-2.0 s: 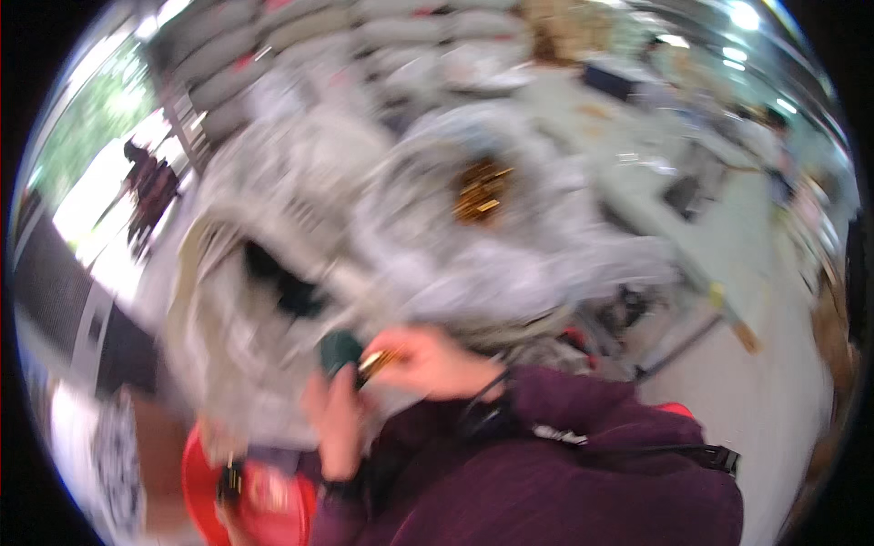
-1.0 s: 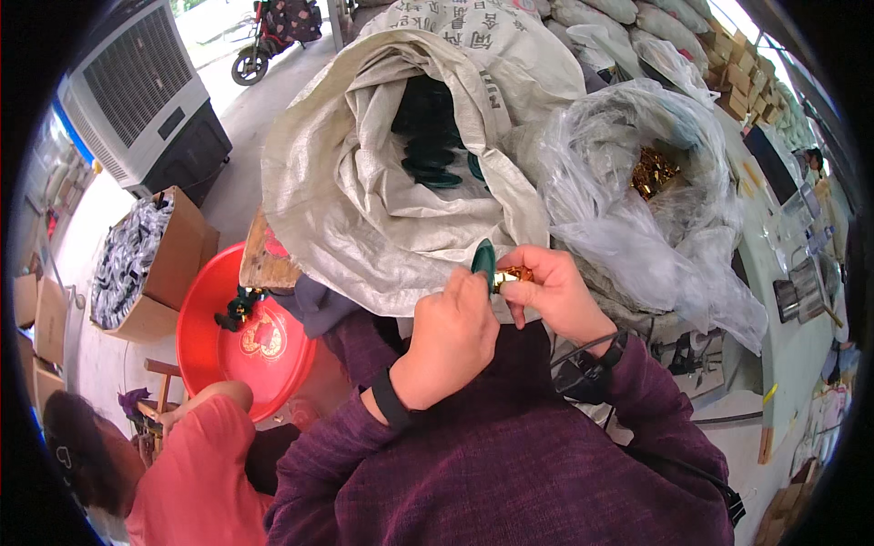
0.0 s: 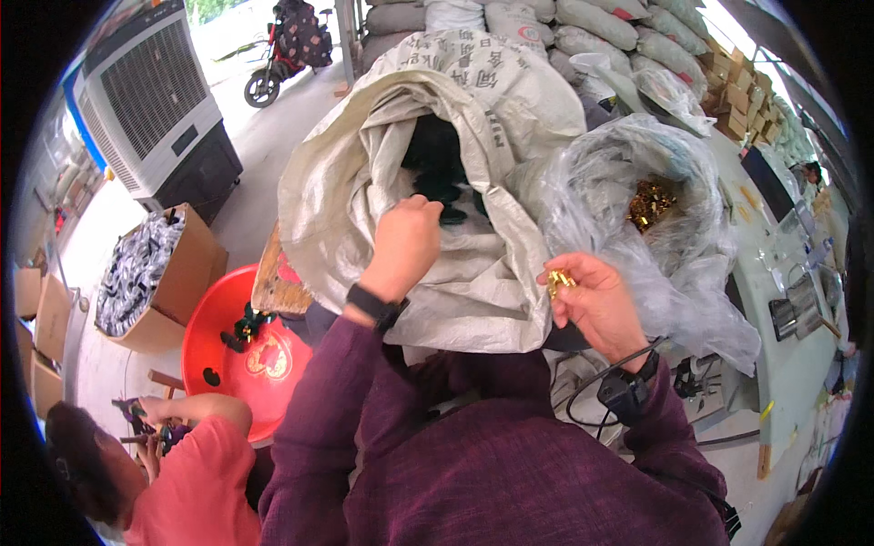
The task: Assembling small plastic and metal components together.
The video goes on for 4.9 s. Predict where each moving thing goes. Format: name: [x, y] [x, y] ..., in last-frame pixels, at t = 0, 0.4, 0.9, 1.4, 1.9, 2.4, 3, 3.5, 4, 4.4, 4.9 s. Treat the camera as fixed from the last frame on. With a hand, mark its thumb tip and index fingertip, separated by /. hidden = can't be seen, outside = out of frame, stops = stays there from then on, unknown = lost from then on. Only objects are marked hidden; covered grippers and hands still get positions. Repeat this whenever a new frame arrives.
green plastic disc: hidden hidden [500, 296] [487, 304] [481, 296] [482, 290] hidden hidden hidden hidden hidden
gold metal cap: [560, 283] [569, 292] [530, 303] [521, 304] [505, 304] [504, 300] [224, 278] hidden hidden hidden hidden
white woven sack: [423, 194] [423, 194] [423, 194] [423, 194] [423, 194] [423, 194] [423, 194] [423, 194] [431, 194] [422, 185] [441, 182]
left hand: [429, 224]/[433, 213] [444, 217]/[435, 215] [500, 313]/[510, 301] [495, 318]/[505, 309] [485, 323]/[479, 317] [485, 330]/[483, 304] [207, 280]/[192, 259] [438, 206]/[442, 199] [433, 225]/[435, 199] [400, 204]/[363, 161] [402, 214]/[381, 181]
right hand: [559, 290]/[549, 266] [571, 296]/[563, 275] [530, 298]/[520, 290] [517, 301]/[507, 295] [523, 294]/[504, 288] [514, 291]/[495, 289] [642, 215]/[641, 210] [626, 248]/[631, 244] [639, 218]/[639, 210] [431, 194]/[425, 182] [493, 113]/[496, 96]

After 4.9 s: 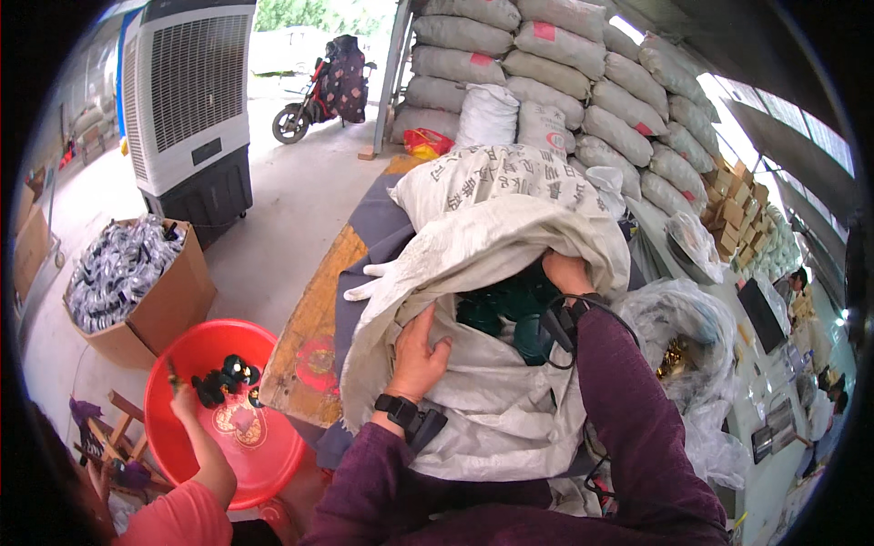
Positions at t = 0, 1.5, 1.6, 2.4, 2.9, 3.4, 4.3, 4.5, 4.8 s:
white woven sack: [485, 311] [480, 319] [478, 315] [478, 332] [474, 318] stops
green plastic disc: hidden hidden hidden hidden hidden hidden [440, 402] [520, 454] [514, 462]
gold metal cap: hidden hidden hidden hidden hidden hidden [675, 379] [562, 464] [540, 467]
left hand: [446, 342]/[432, 302] [463, 339]/[445, 294] [463, 339]/[445, 291] [441, 329]/[423, 291] [444, 374]/[436, 346] [455, 406]/[451, 376] [450, 405]/[444, 400] [515, 460]/[521, 444] [515, 472]/[518, 457]
right hand: [544, 246]/[548, 228] [525, 239]/[528, 219] [526, 239]/[529, 218] [480, 312]/[484, 296] [703, 343]/[694, 339] [631, 382]/[629, 380] [675, 389]/[674, 372] [566, 472]/[561, 448] [542, 478]/[538, 455]

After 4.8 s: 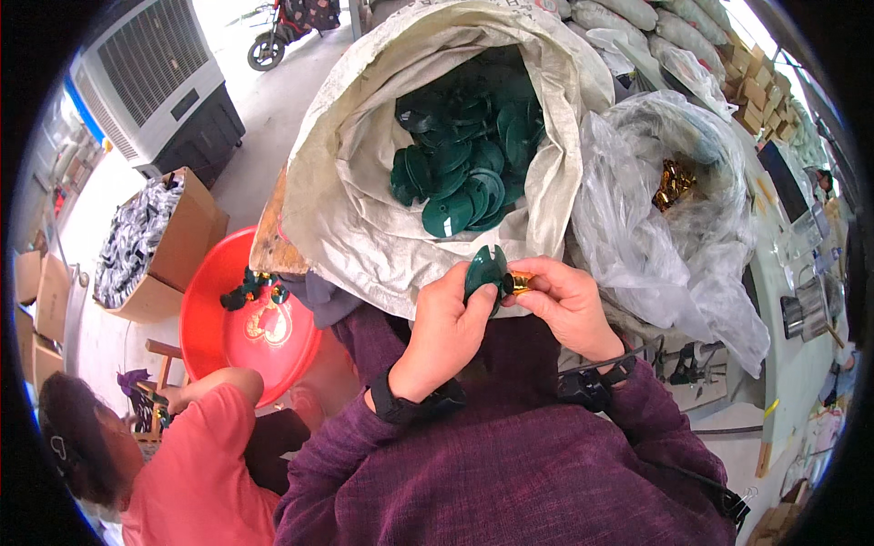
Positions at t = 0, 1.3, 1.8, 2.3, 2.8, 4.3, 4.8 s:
green plastic disc: hidden hidden hidden hidden [478, 233] [499, 268] [484, 276]
gold metal cap: hidden hidden hidden hidden [650, 197] [517, 288] [491, 289]
left hand: [485, 288]/[492, 274] [259, 233]/[247, 205] [406, 183]/[418, 164] [420, 189]/[415, 179] [477, 231]/[470, 233] [492, 309]/[500, 285] [456, 312]/[471, 282]
right hand: [520, 298]/[511, 268] [652, 211]/[650, 207] [631, 217]/[625, 206] [630, 212]/[630, 202] [645, 207]/[654, 192] [518, 301]/[529, 290] [491, 307]/[497, 313]

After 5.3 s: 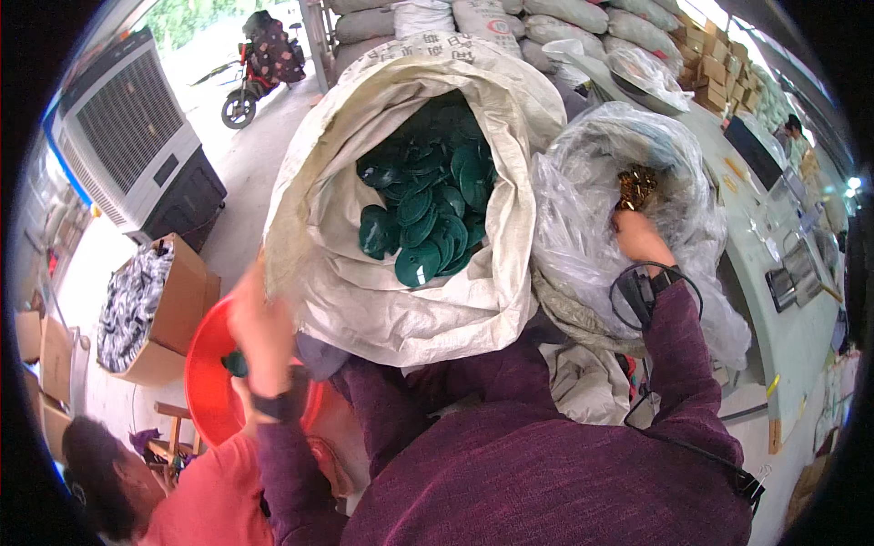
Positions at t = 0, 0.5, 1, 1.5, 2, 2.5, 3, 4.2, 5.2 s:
green plastic disc: hidden hidden [396, 248] [468, 296] [448, 308] [442, 342] [443, 342] hidden hidden
gold metal cap: hidden hidden hidden [511, 296] [518, 298] [467, 327] [464, 342] hidden hidden
left hand: [273, 300]/[258, 265] [417, 276]/[403, 250] [392, 267]/[385, 252] [457, 299]/[465, 291] [430, 317]/[438, 299] [445, 327]/[445, 326] [439, 328]/[440, 320] [417, 251]/[416, 241] [483, 310]/[490, 305]
right hand: [619, 232]/[616, 226] [604, 236]/[597, 231] [611, 217]/[616, 207] [513, 317]/[506, 289] [520, 313]/[516, 289] [474, 337]/[461, 314] [468, 355]/[456, 333] [605, 211]/[595, 208] [551, 299]/[543, 272]

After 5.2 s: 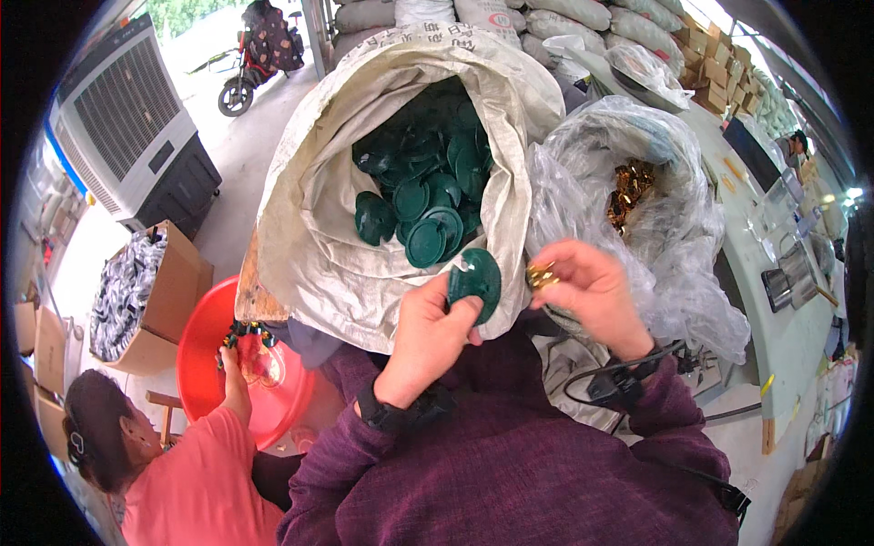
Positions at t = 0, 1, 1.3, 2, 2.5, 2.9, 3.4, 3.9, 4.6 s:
green plastic disc: [474, 285] [456, 304] [443, 303] hidden hidden hidden hidden hidden hidden
gold metal cap: [541, 277] [482, 304] [463, 309] hidden hidden hidden hidden hidden hidden
gold metal cap: hidden hidden hidden hidden hidden hidden hidden [582, 225] [505, 290]
left hand: [477, 299]/[484, 293] [467, 328]/[458, 313] [448, 332]/[446, 306] [368, 276]/[357, 249] [431, 263]/[413, 237] [406, 245]/[398, 229] [383, 242]/[382, 238] [379, 249]/[377, 249] [475, 304]/[484, 301]
right hand: [546, 288]/[539, 261] [485, 307]/[476, 295] [451, 319]/[452, 311] [613, 241]/[606, 234] [600, 243]/[593, 236] [583, 238]/[579, 232] [597, 217]/[594, 210] [567, 228]/[573, 202] [505, 305]/[496, 277]

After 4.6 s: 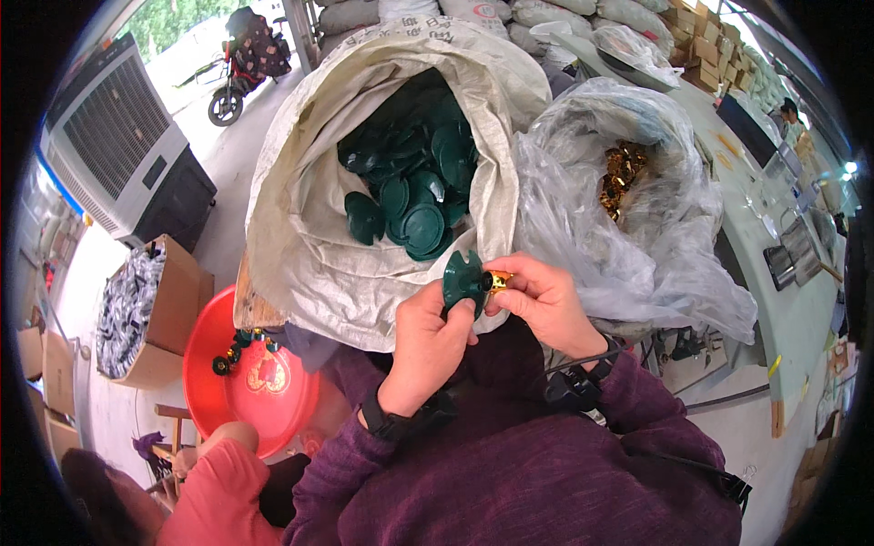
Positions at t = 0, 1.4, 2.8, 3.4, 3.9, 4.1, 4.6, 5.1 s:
green plastic disc: hidden hidden hidden hidden hidden hidden [416, 241] [474, 294]
gold metal cap: hidden hidden hidden hidden hidden hidden [544, 259] [499, 304]
left hand: [467, 297]/[476, 294] [235, 288]/[211, 269] [384, 259]/[380, 255] [390, 260]/[383, 253] [394, 261]/[387, 254] [397, 263]/[389, 257] [403, 259]/[408, 254] [477, 316]/[475, 299]
right hand: [498, 296]/[487, 269] [606, 197]/[611, 194] [593, 212]/[593, 211] [579, 224]/[578, 221] [591, 215]/[593, 211] [596, 213]/[602, 206] [539, 276]/[530, 247] [499, 320]/[499, 293]

